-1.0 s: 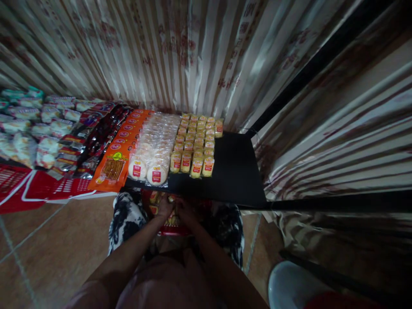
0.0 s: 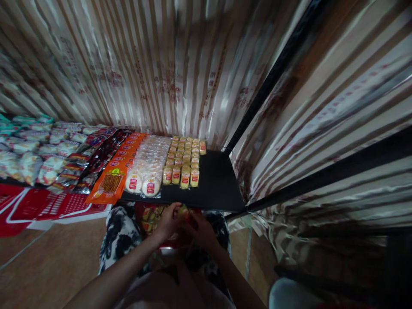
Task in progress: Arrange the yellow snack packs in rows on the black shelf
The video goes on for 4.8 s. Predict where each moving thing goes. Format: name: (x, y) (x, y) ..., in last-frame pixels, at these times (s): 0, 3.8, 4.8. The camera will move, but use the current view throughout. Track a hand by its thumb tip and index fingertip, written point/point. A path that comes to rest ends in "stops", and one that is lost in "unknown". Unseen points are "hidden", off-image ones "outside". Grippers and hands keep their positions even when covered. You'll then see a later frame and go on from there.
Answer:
yellow snack pack: (182, 212) (203, 151) (203, 151)
left hand: (182, 216)/(183, 208) (214, 218)/(212, 200) (163, 225)/(165, 217)
right hand: (186, 225)/(185, 217) (206, 208)/(201, 200) (168, 228)/(161, 220)

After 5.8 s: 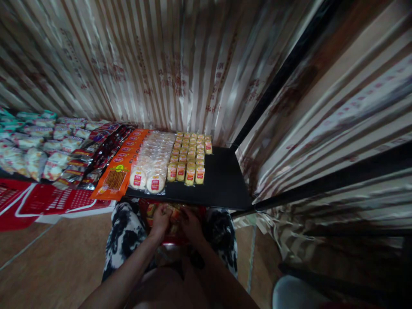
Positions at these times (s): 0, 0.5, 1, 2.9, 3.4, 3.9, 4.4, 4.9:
yellow snack pack: (174, 212) (187, 207) (203, 197) hidden hidden (209, 153) stops
right hand: (181, 216)/(179, 207) (197, 212)/(196, 204) (210, 205)/(207, 199) unknown

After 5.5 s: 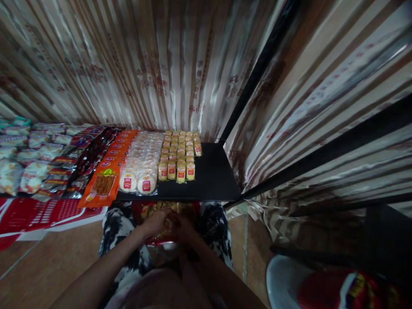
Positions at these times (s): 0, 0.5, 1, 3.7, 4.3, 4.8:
yellow snack pack: hidden (184, 213) (204, 194) (198, 152) stops
left hand: (166, 223)/(173, 219) (183, 211)/(183, 198) (198, 202)/(202, 195) (213, 203)/(212, 189) (158, 217)/(160, 216) (158, 222)/(158, 218)
right hand: (171, 225)/(166, 220) (191, 218)/(188, 214) (207, 199)/(206, 193) (207, 189)/(202, 181) (163, 222)/(158, 216) (161, 229)/(156, 219)

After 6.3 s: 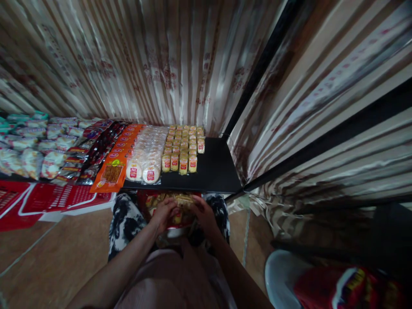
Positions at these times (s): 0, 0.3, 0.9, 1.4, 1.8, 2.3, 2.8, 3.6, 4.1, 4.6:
yellow snack pack: (184, 200) (188, 202) (193, 201) (196, 201) (198, 200) (207, 194) (210, 178) (203, 152) stops
left hand: (179, 202)/(177, 201) (183, 203)/(179, 204) (187, 205)/(186, 195) (189, 201)/(190, 195) (195, 201)/(193, 190) (206, 201)/(199, 197) (202, 190)/(204, 184) (211, 159)/(208, 156) unknown
right hand: (191, 204)/(191, 198) (199, 204)/(196, 196) (203, 210)/(200, 201) (207, 206)/(205, 203) (210, 204)/(211, 196) (211, 199)/(216, 192) (211, 183)/(214, 176) (206, 156)/(206, 151) unknown

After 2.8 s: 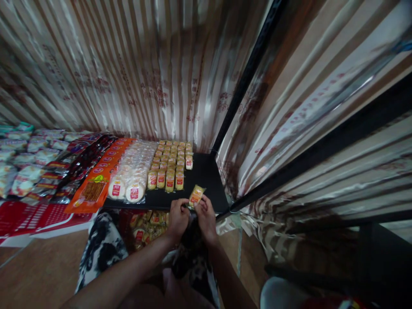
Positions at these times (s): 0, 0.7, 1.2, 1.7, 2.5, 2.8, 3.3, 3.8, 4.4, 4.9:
yellow snack pack: (196, 196) (191, 168) stops
yellow snack pack: hidden hidden hidden hidden hidden hidden hidden (160, 223) (166, 220) (173, 218)
left hand: (186, 210)/(189, 203) (197, 177)/(195, 173) unknown
right hand: (195, 202)/(200, 194) (193, 173)/(193, 167) unknown

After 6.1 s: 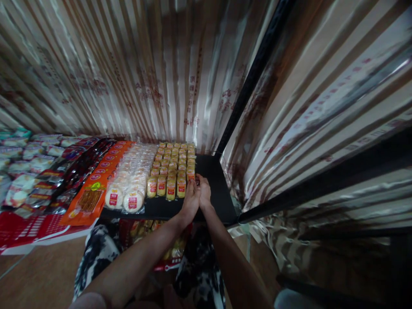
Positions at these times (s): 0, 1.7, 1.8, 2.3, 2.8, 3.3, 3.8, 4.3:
yellow snack pack: hidden hidden hidden hidden (157, 238) (184, 219) (194, 187) (192, 183)
left hand: (198, 189)/(197, 182) (160, 276)/(159, 295) (151, 253)/(158, 249) unknown
right hand: (195, 182)/(195, 175) (163, 245)/(159, 246) (165, 241)/(163, 241) (162, 244)/(159, 240) (163, 243)/(163, 233) (185, 227)/(187, 218) (196, 193)/(196, 186) (197, 192)/(196, 179)

